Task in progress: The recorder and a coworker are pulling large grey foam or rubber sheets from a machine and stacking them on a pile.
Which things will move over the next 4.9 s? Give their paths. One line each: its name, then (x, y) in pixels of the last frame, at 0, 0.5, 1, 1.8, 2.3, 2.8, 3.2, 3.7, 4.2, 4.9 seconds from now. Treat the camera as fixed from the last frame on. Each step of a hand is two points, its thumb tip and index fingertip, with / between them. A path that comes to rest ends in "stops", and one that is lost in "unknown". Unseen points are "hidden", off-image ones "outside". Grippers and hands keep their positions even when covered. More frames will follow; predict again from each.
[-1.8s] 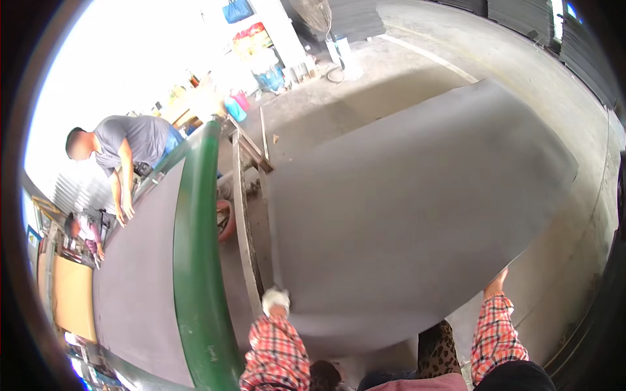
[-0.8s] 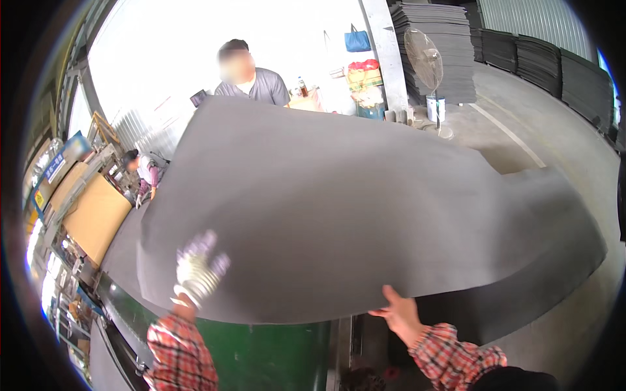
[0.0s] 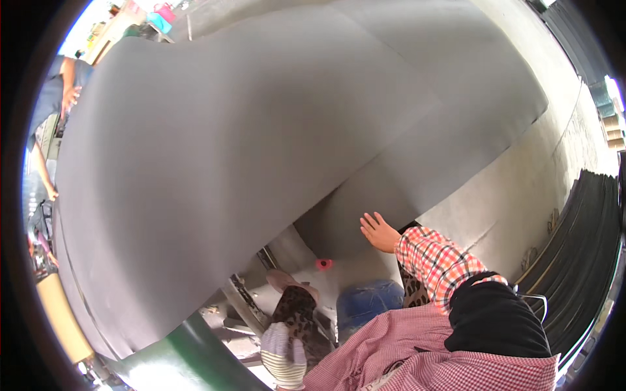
large grey foam sheet: (460, 108) (437, 93) (434, 91) (404, 65) (116, 183) (132, 217) (174, 191) (129, 176) stops
large grey foam sheet: hidden hidden hidden (510, 229) (510, 229) (510, 229) (510, 229) (510, 229) (510, 229) (409, 105)
left hand: (298, 343)/(284, 327) (339, 318)/(333, 303) (295, 245)/(286, 244) outside unknown
right hand: (374, 239)/(365, 226) (386, 233)/(387, 228) (444, 218)/(440, 205) (446, 153)/(448, 149) (351, 160)/(338, 161) (277, 255)/(271, 255) (352, 251)/(351, 240) (379, 226)/(369, 215) (376, 233)/(373, 222) (378, 228)/(378, 226)

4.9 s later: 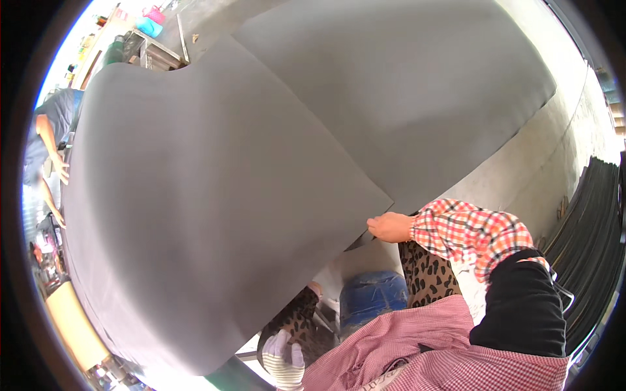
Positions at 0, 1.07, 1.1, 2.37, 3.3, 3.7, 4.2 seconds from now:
large grey foam sheet: (401, 103) (396, 78) (416, 76) (96, 292) (265, 153) stops
large grey foam sheet: hidden hidden hidden (492, 196) (492, 196) (507, 97) (522, 56)
left hand: (298, 347)/(284, 333) (255, 238)/(245, 227) (252, 230)/(242, 216) (169, 333)/(156, 328) (282, 363)/(272, 354) (303, 357)/(290, 344) (308, 230)/(311, 227)
right hand: (380, 235)/(379, 231) (431, 183)/(420, 193) (428, 185)/(420, 193) (233, 296)/(232, 292) (380, 233)/(376, 227) (386, 238)/(386, 233) (453, 229)/(455, 225)

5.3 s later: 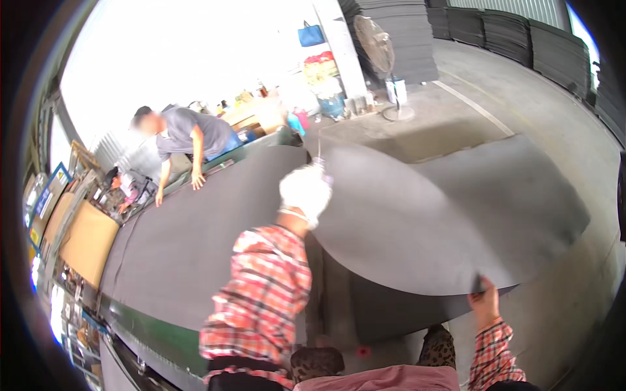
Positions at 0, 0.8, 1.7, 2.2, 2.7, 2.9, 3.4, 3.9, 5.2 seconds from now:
large grey foam sheet: (430, 220) (248, 242) (332, 261) stops
large grey foam sheet: (401, 313) (401, 313) (401, 313) (476, 232) (463, 232) (463, 235) (446, 249) (438, 243) (429, 220)
left hand: (331, 177)/(320, 163) (241, 324)/(227, 305) (295, 365)/(296, 353) (316, 370)/(310, 361) (314, 370)/(308, 362) (312, 370)/(308, 363) (310, 373)/(307, 364) (359, 353)/(348, 342) (334, 139)/(325, 128)
right hand: (485, 275)/(481, 277) (312, 309)/(311, 308) (431, 336)/(433, 335) (414, 330)/(419, 335) (414, 333)/(422, 332) (417, 335)/(422, 334) (415, 343)/(420, 333) (435, 303)/(434, 307) (484, 285)/(474, 284)

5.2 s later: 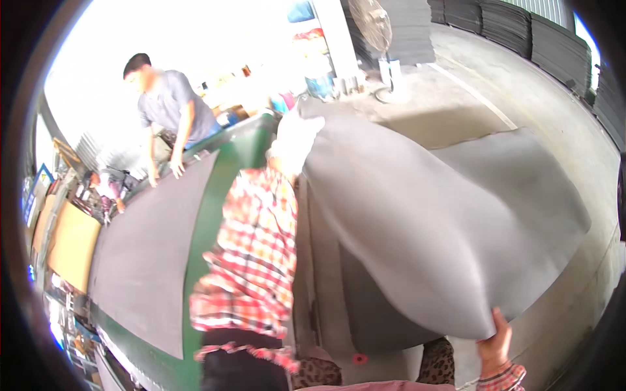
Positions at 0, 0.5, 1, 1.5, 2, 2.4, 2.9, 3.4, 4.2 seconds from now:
large grey foam sheet: (430, 220) (243, 234) (242, 240) (289, 255) stops
large grey foam sheet: (381, 313) (381, 313) (381, 313) (381, 313) (478, 227) (441, 228) (445, 210) (429, 294) (452, 308)
left hand: (322, 124)/(308, 109) (82, 284)/(60, 269) (194, 333)/(185, 325) (301, 373)/(303, 356) (348, 365)/(346, 368) (344, 356)/(345, 364) (345, 347)/(352, 353) (356, 346)/(330, 340) (337, 299)/(345, 305)
right hand: (500, 309)/(488, 306) (335, 343)/(333, 349) (273, 375)/(270, 379) (405, 354)/(414, 346) (403, 348)/(399, 346) (416, 346)/(411, 346) (466, 321)/(454, 320) (437, 382)/(455, 367) outside

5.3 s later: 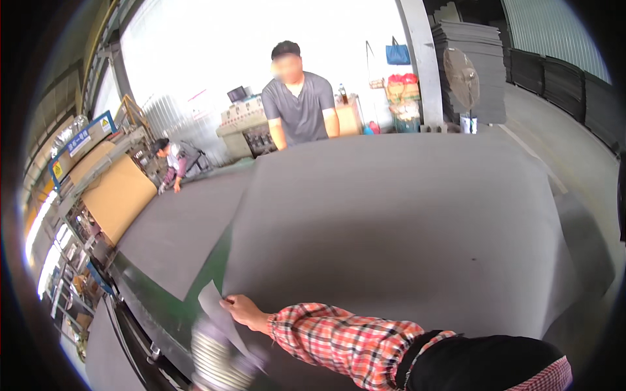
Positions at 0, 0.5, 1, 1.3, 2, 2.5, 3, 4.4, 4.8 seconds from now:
large grey foam sheet: (391, 235) (390, 302) (427, 283) (450, 265) (450, 265) (450, 265) hidden hidden hidden
large grey foam sheet: (582, 254) (582, 254) (582, 254) (580, 276) (551, 280) (518, 213) (431, 262) (401, 260) (401, 260)
large grey foam sheet: hidden hidden hidden hidden (511, 375) (511, 375) (511, 375) (511, 375) (562, 281)
left hand: (257, 345)/(233, 311) (254, 332)/(237, 322) (316, 320)/(318, 311) (443, 376)/(439, 366) (498, 290)/(493, 272) (483, 98)/(478, 90) (166, 299)/(167, 282) outside/(427, 379) (439, 358)/(433, 359)
right hand: (222, 300)/(230, 309) (518, 329)/(519, 330) outside/(481, 381) (486, 387)/(481, 384) (555, 341)/(551, 351) (587, 273)/(585, 274) (497, 343)/(493, 339) outside (500, 359)/(497, 363)

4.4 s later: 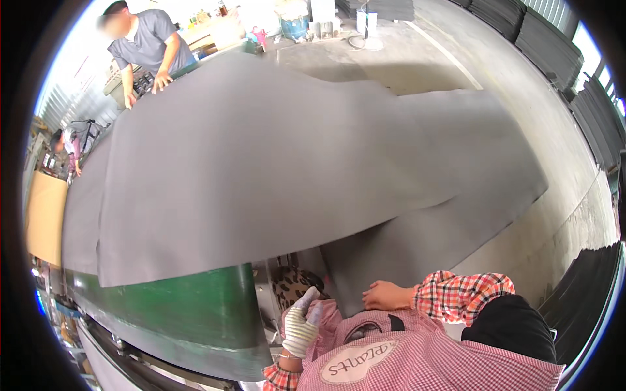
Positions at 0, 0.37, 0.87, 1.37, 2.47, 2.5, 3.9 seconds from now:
large grey foam sheet: (460, 195) (466, 185) (457, 182) (446, 184) (396, 143) (385, 139) (227, 181)
left hand: (322, 307)/(315, 292) (325, 266)/(327, 264) (330, 244)/(320, 246) (360, 253)/(347, 252) (275, 45)/(269, 47) (259, 35)/(252, 38) (211, 270)/(188, 267)
right hand: (372, 310)/(368, 307) (398, 267)/(398, 270) (453, 257)/(463, 257) (453, 260)/(454, 265) (441, 219)/(440, 220) (441, 217)/(440, 218) (377, 294)/(365, 284)

